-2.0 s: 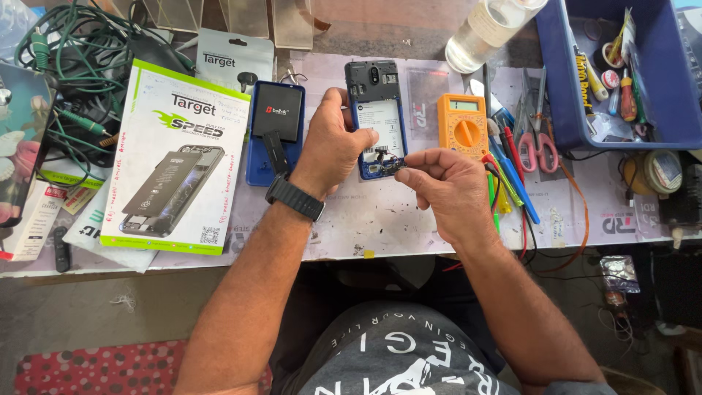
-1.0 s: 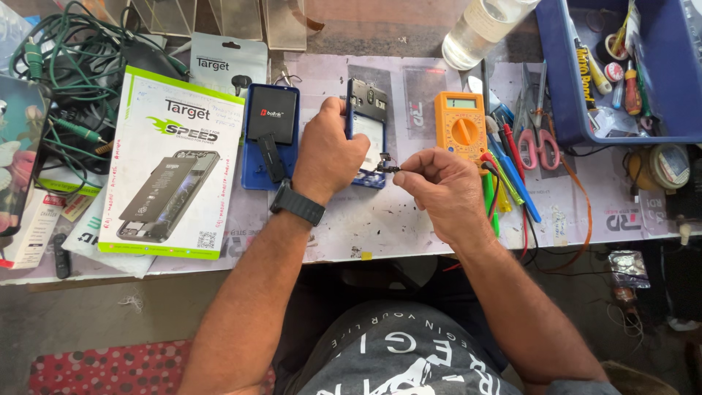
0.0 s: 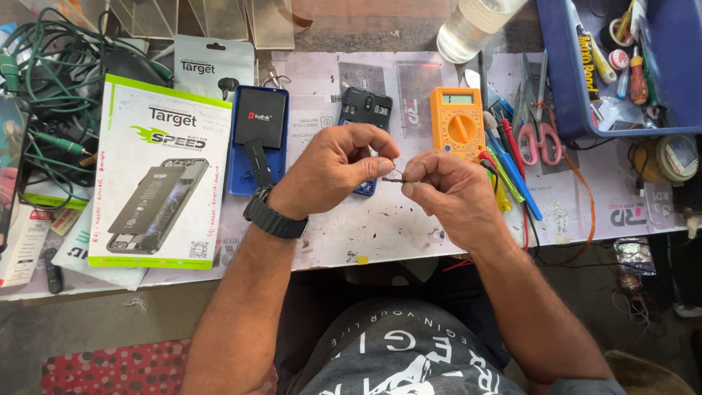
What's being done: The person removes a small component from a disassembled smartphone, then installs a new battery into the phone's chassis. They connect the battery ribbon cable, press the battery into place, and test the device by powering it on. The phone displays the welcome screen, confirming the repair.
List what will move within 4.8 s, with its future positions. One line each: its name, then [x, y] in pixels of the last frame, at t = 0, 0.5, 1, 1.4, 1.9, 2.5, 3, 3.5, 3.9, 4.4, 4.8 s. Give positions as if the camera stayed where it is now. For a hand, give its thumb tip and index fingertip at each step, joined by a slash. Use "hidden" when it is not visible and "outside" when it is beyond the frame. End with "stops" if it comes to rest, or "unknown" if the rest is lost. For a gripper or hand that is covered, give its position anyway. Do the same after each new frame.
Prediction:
small circuit board: [395, 179] [398, 175] [402, 173] [404, 173] [407, 178] [403, 181] [400, 174] [392, 171] [390, 163] [382, 172] [386, 174]
left hand: [390, 167]/[395, 159] [396, 171]/[395, 157] [401, 165]/[396, 155] [401, 163]/[400, 142] [404, 180]/[406, 146] [395, 171]/[404, 139] [397, 172]/[403, 164] [381, 165]/[387, 160] [382, 161]/[388, 159] [380, 162]/[387, 158] [378, 154]/[380, 145]
right hand: [407, 189]/[408, 184] [410, 182]/[413, 173] [413, 179]/[414, 171] [414, 175]/[415, 162] [420, 166]/[408, 173] [422, 167]/[411, 174] [407, 170]/[397, 174] [401, 181]/[403, 173] [386, 184]/[394, 159] [386, 180]/[382, 169] [393, 183]/[388, 164]

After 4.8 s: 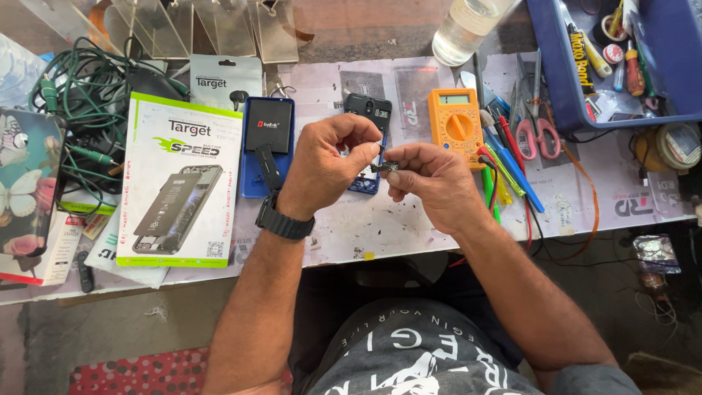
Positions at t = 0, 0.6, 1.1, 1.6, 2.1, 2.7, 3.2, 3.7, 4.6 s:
left hand: [375, 148]/[377, 140] [378, 162]/[384, 152] [376, 166]/[387, 158] [382, 169]/[390, 156] [381, 169]/[386, 158] [377, 163]/[385, 153] [376, 169]/[384, 153] [374, 171]/[385, 157] [382, 180]/[388, 155]
right hand: [393, 176]/[388, 159] [398, 177]/[391, 160] [406, 172]/[401, 161] [401, 175]/[395, 158] [395, 179]/[392, 160] [395, 180]/[395, 161] [397, 183]/[396, 163] [399, 178]/[398, 164] [399, 176]/[404, 162]

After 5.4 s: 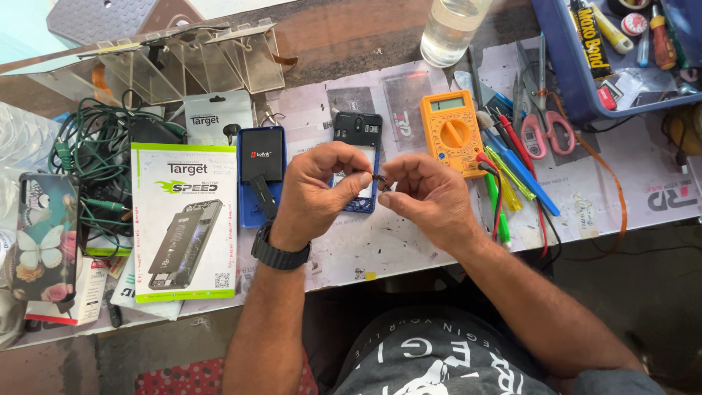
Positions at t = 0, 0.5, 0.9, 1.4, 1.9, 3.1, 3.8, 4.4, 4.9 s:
small circuit board: [381, 181] [379, 185] [376, 186] [380, 189] [374, 192] [378, 197] [373, 198] [368, 196] [368, 194]
left hand: [369, 180]/[366, 168] [371, 186]/[370, 173] [374, 195]/[371, 179] [369, 198]/[367, 178] [367, 196]/[367, 182] [366, 198]/[364, 183] [364, 201]/[364, 183] stops
right hand: [384, 197]/[385, 170] [387, 192]/[383, 185] [399, 188]/[395, 195] [403, 187]/[398, 195] [395, 192]/[390, 201] [405, 187]/[386, 203] [393, 195]/[386, 209] [387, 201]/[381, 207] [388, 198]/[379, 202]

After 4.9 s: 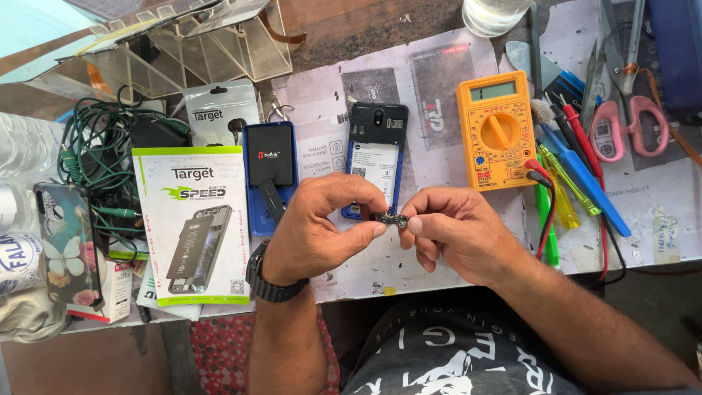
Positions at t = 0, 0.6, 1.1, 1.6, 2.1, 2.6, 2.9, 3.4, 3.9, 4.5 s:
small circuit board: [392, 219] [395, 224] [393, 224] [396, 217] [394, 211] [393, 235] [390, 237] [375, 247] [393, 234] [395, 223]
left hand: [380, 229]/[381, 211] [370, 221]/[376, 222] [379, 230]/[379, 216] [389, 224]/[381, 215] [385, 226]/[389, 220] [386, 241]/[385, 239] [376, 220]/[384, 226] [361, 178]/[338, 167] [400, 185]/[338, 155] [402, 191]/[350, 160]
right hand: [417, 221]/[407, 223] [415, 229]/[409, 219] [415, 228]/[409, 217] [408, 223]/[402, 187] [429, 213]/[430, 177] [404, 238]/[396, 230] [406, 240]/[400, 232] [394, 256]/[390, 243] [403, 241]/[400, 229] [410, 234]/[404, 219]

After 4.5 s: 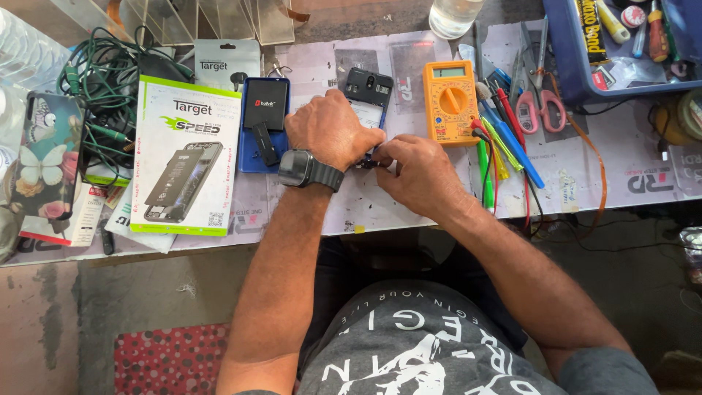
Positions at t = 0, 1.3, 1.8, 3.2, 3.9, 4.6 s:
opened blue smartphone: [362, 117] [366, 131] [370, 135] [367, 137] stops
left hand: [377, 139]/[337, 115] [380, 141]/[383, 141] [372, 145]/[375, 146] [366, 157]/[372, 146] [373, 163]/[375, 142] [370, 161]/[370, 146]
right hand: [381, 173]/[378, 159] [400, 165]/[395, 156] [397, 170]/[392, 160] [391, 170]/[389, 156] [394, 170]/[392, 151] [399, 160]/[393, 148]

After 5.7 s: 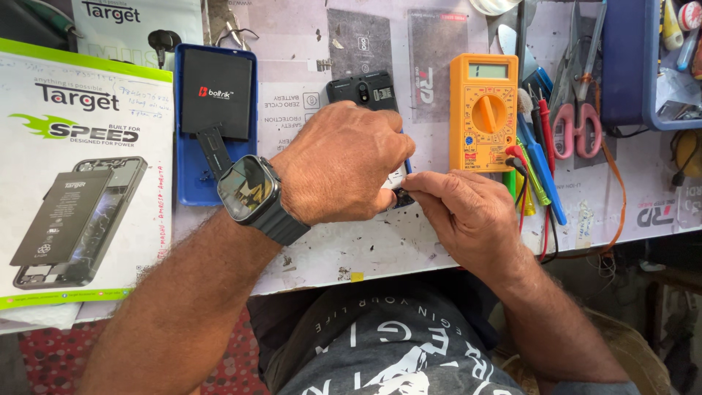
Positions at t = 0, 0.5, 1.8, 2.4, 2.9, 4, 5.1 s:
right hand: [412, 192]/[413, 179] [411, 196]/[414, 179] [406, 197]/[410, 183] [409, 197]/[408, 185] [406, 196]/[407, 185] [418, 208]/[416, 187] [405, 198]/[408, 190]

